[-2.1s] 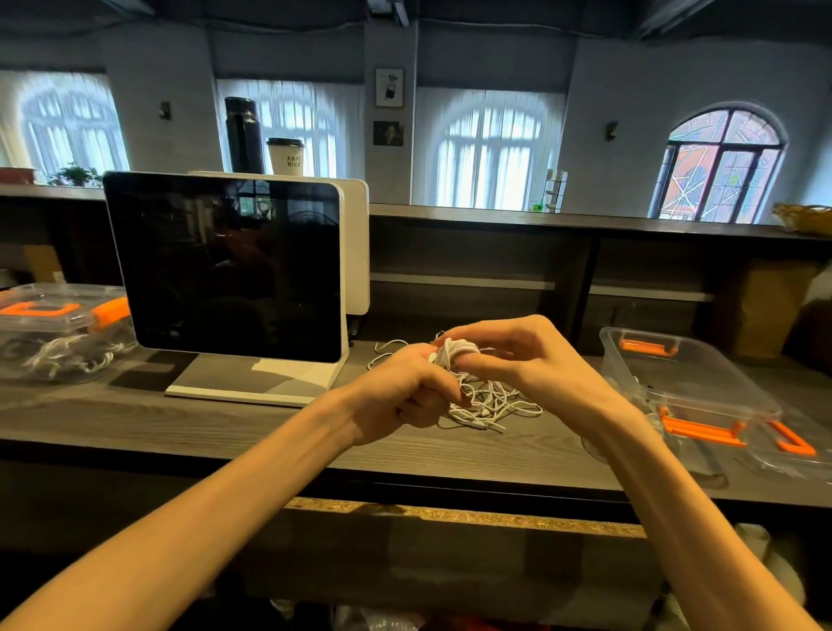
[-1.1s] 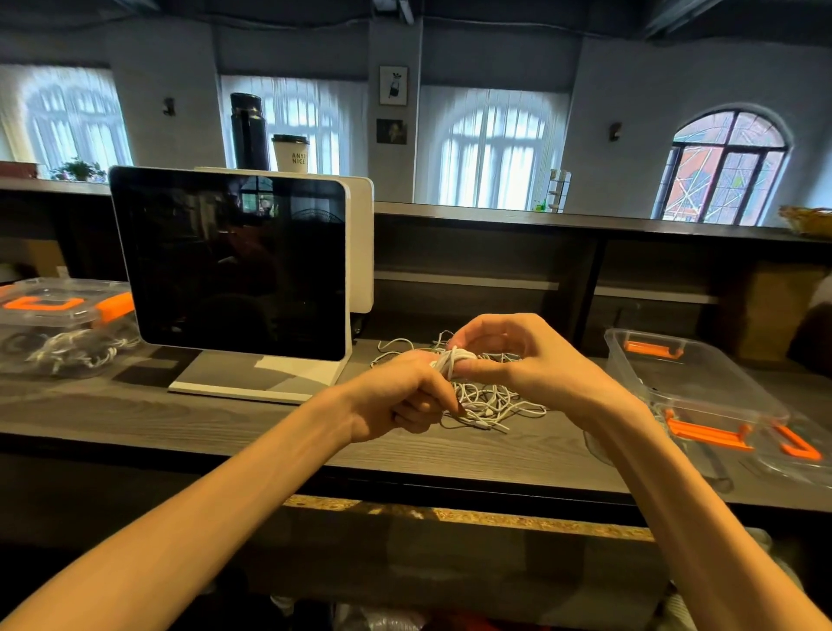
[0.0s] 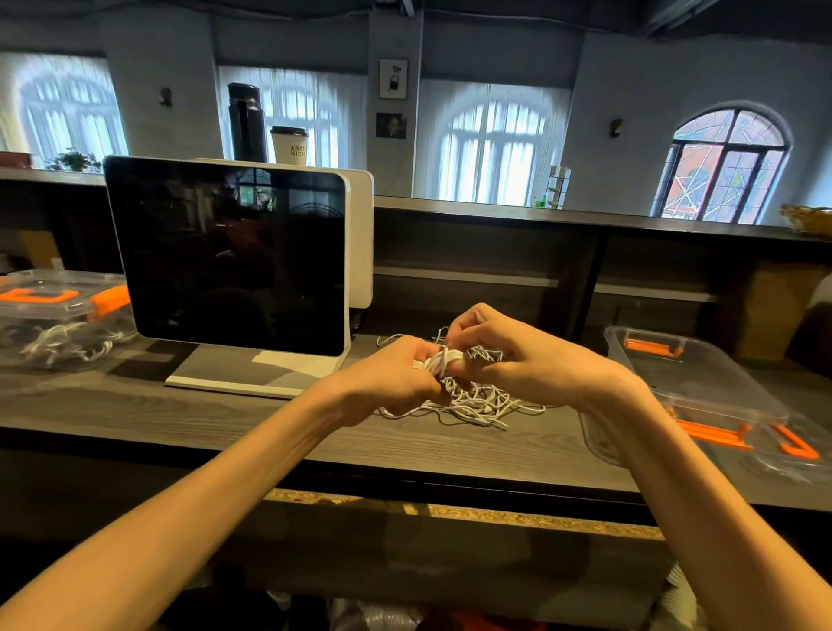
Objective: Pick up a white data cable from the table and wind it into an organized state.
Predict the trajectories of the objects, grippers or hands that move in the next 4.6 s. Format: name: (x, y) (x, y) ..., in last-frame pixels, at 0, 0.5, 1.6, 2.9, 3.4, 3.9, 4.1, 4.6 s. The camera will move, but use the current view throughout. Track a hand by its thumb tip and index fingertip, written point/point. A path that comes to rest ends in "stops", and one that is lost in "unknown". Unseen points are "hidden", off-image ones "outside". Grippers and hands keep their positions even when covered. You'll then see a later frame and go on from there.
white data cable: (441, 363) (438, 362) (439, 343) (444, 332) (442, 342) (456, 343) stops
left hand: (445, 401)/(456, 388) (472, 354)/(461, 385) (447, 322)/(457, 348) (465, 309)/(466, 332) (453, 317)/(458, 336) (459, 318)/(466, 331) (460, 318)/(466, 335) (463, 315)/(475, 333)
right hand: (444, 367)/(438, 366) (442, 368)/(439, 352) (442, 353)/(431, 341) (457, 333)/(460, 334) (462, 338)/(470, 339) (457, 355)/(466, 322) (458, 328)/(468, 347) (469, 327)/(472, 367)

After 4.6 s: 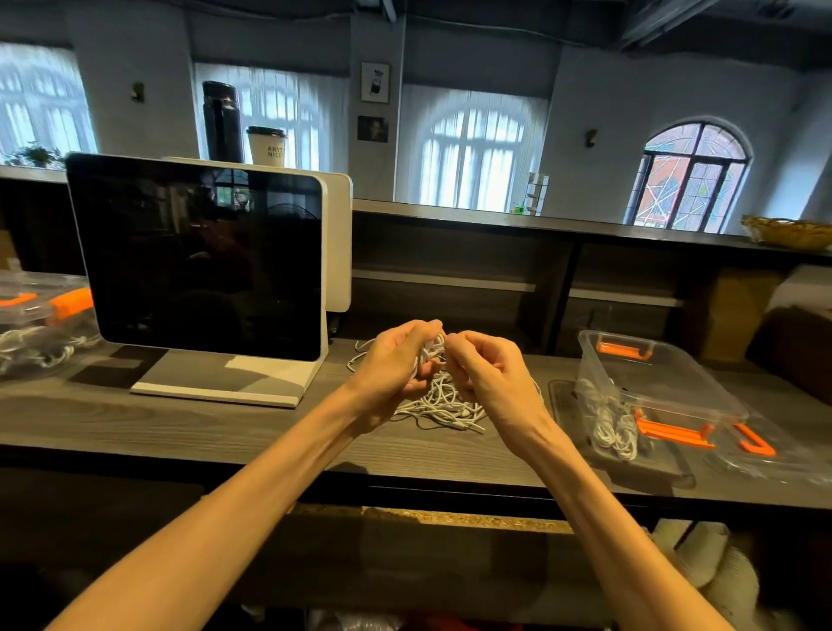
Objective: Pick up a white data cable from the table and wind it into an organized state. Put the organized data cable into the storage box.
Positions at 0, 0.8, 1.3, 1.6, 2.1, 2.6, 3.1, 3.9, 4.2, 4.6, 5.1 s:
white data cable: (432, 351) (513, 339) (633, 321) (666, 331) (648, 396) stops
white data cable: hidden hidden hidden hidden hidden hidden hidden (449, 402) (425, 426) (466, 364) (459, 339)
left hand: (441, 321)/(453, 339) (518, 310)/(530, 329) (633, 356)/(610, 296) (638, 332)/(631, 310) (612, 339)/(620, 331) (603, 322)/(615, 314) (445, 397)/(457, 384) (397, 399)/(405, 398) (409, 394)/(420, 391) (460, 373)/(450, 383) (449, 351)/(459, 374)
right hand: (446, 333)/(448, 373) (535, 328)/(524, 356) (628, 313)/(615, 314) (656, 320)/(659, 329) (644, 384)/(647, 365) (618, 317)/(632, 324) (476, 413)/(478, 414) (513, 395)/(493, 400) (461, 412)/(461, 380) (490, 352)/(476, 369) (480, 361)/(484, 322)

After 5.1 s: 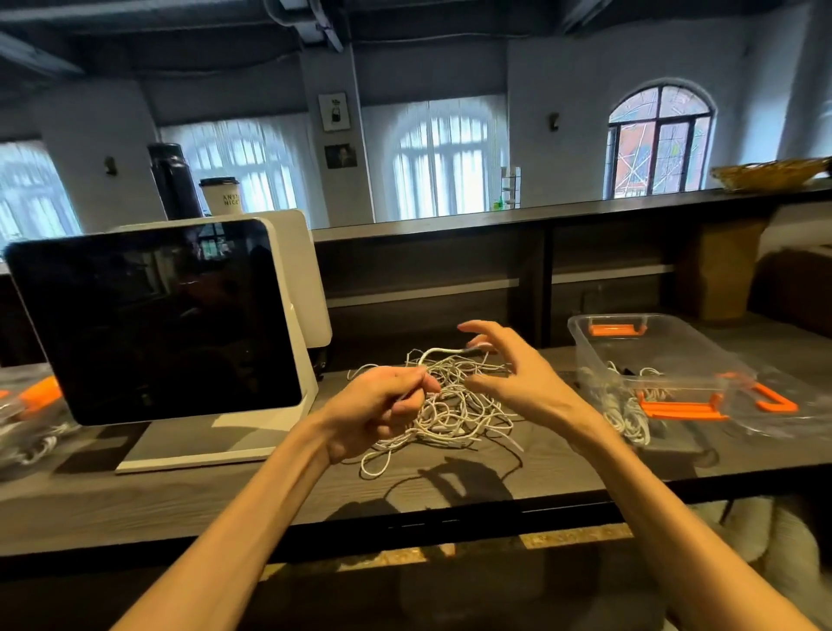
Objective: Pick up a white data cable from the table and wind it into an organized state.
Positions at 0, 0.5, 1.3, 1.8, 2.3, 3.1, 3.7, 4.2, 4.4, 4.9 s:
white data cable: (432, 356) (419, 355) (426, 342) (413, 351) (415, 360) (417, 367) (381, 381) (402, 376) (411, 387) (389, 336)
left hand: (423, 371)/(439, 393) (403, 335)/(430, 348) (415, 319)/(445, 325) (405, 326)/(436, 327) (405, 308)/(437, 354) (399, 322)/(439, 347) (344, 310)/(358, 333) (411, 312)/(456, 376) (452, 373)/(461, 384) (380, 329)/(390, 353)
right hand: (460, 374)/(458, 331) (443, 352)/(439, 356) (436, 355)/(434, 359) (448, 358)/(439, 378) (430, 369)/(421, 382) (407, 382)/(410, 422) (427, 393)/(429, 416) (411, 344)/(424, 342) (413, 354)/(429, 354) (441, 359)/(436, 378)

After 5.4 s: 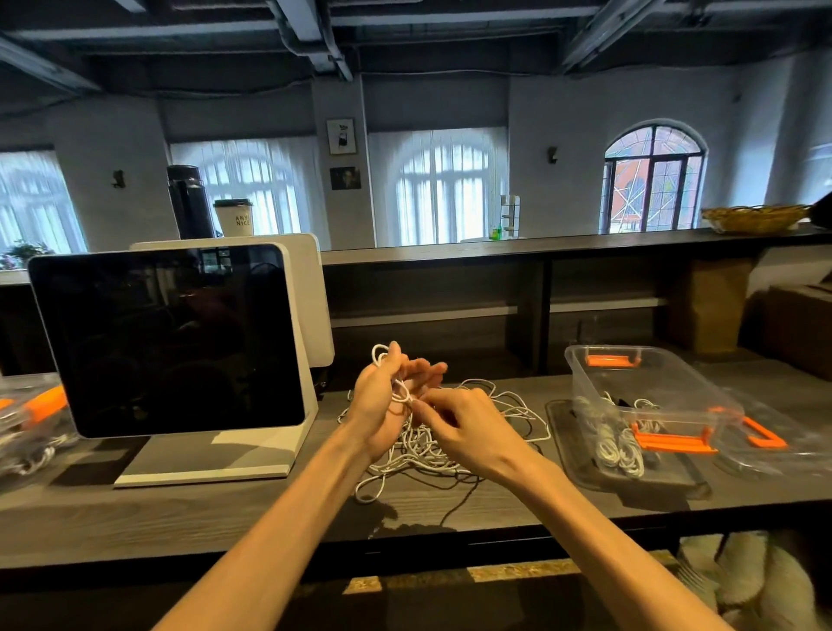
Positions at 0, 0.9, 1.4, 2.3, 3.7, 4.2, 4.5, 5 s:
white data cable: (394, 377) (419, 390) (423, 394) (412, 303) (427, 318) (407, 323) (403, 320) (417, 340)
left hand: (399, 347)/(417, 359) (428, 347)/(439, 396) (456, 392)/(440, 424) (425, 272)/(422, 293) (435, 270)/(431, 330) (393, 281)/(422, 310) (393, 275)/(416, 301) (421, 285)/(430, 336)
right hand: (411, 401)/(408, 423) (413, 406)/(409, 397) (433, 387)/(433, 396) (419, 333)/(425, 360) (433, 283)/(438, 291) (450, 319)/(443, 343) (425, 343)/(417, 368) (434, 328)/(429, 344)

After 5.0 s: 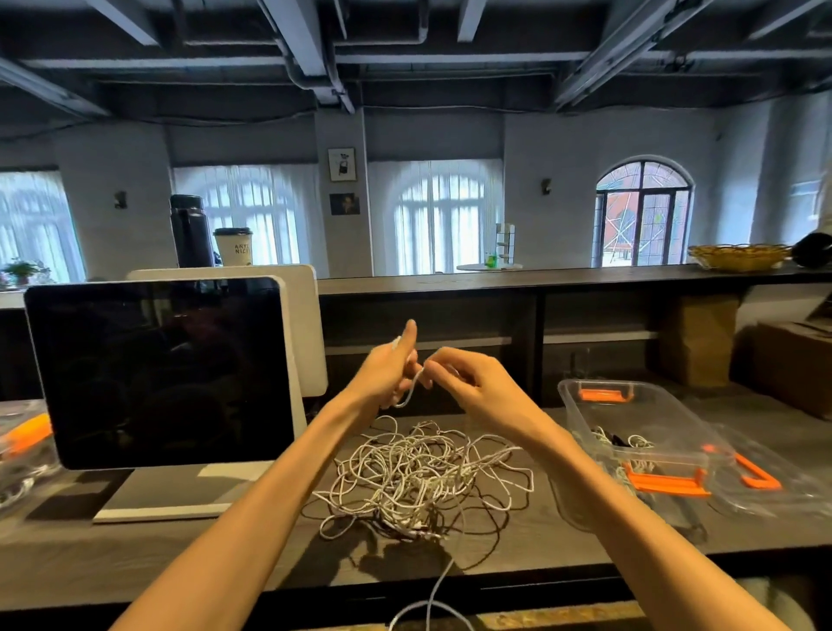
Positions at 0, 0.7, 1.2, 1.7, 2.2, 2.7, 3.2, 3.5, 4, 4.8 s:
white data cable: (410, 377) (402, 338) (398, 307) (395, 302) (399, 320) (406, 339) (439, 366) (437, 351) (421, 356) (420, 376)
left hand: (415, 322)/(423, 372) (402, 312)/(403, 347) (402, 264)/(408, 293) (391, 270)/(415, 287) (394, 263)/(412, 303) (431, 284)/(428, 329) (457, 316)/(451, 385) (452, 319)/(445, 370) (420, 307)/(444, 331) (445, 310)/(442, 367)
right hand: (427, 366)/(422, 382) (438, 373)/(435, 402) (458, 313)/(450, 340) (445, 314)/(433, 327) (444, 377)/(428, 387) (418, 389)/(399, 388) (438, 333)/(449, 326) (466, 323)/(448, 337) (443, 359)/(437, 359) (434, 384)/(432, 378)

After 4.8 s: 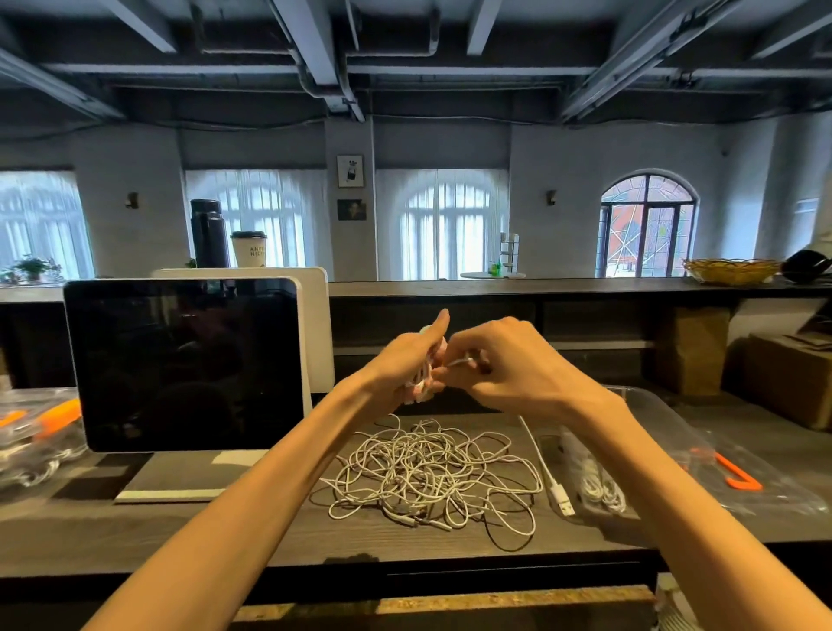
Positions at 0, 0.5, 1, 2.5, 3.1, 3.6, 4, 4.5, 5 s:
white data cable: (424, 370) (436, 366) (415, 364) (444, 382) (447, 379) (467, 406) (432, 349) (434, 395) (433, 362)
left hand: (448, 311)/(444, 363) (476, 367)/(483, 392) (422, 317)/(451, 338) (473, 431)/(490, 402) (466, 427)/(472, 416) (455, 442)/(460, 432) (464, 360)/(450, 368) (436, 346)/(452, 391) (478, 366)/(465, 378)
right hand: (437, 377)/(435, 371) (450, 353)/(459, 355) (460, 355)/(450, 368) (440, 369)/(436, 375) (441, 356)/(445, 373) (429, 354)/(439, 357) (447, 361)/(446, 390) (429, 367)/(430, 369) (437, 360)/(440, 370)

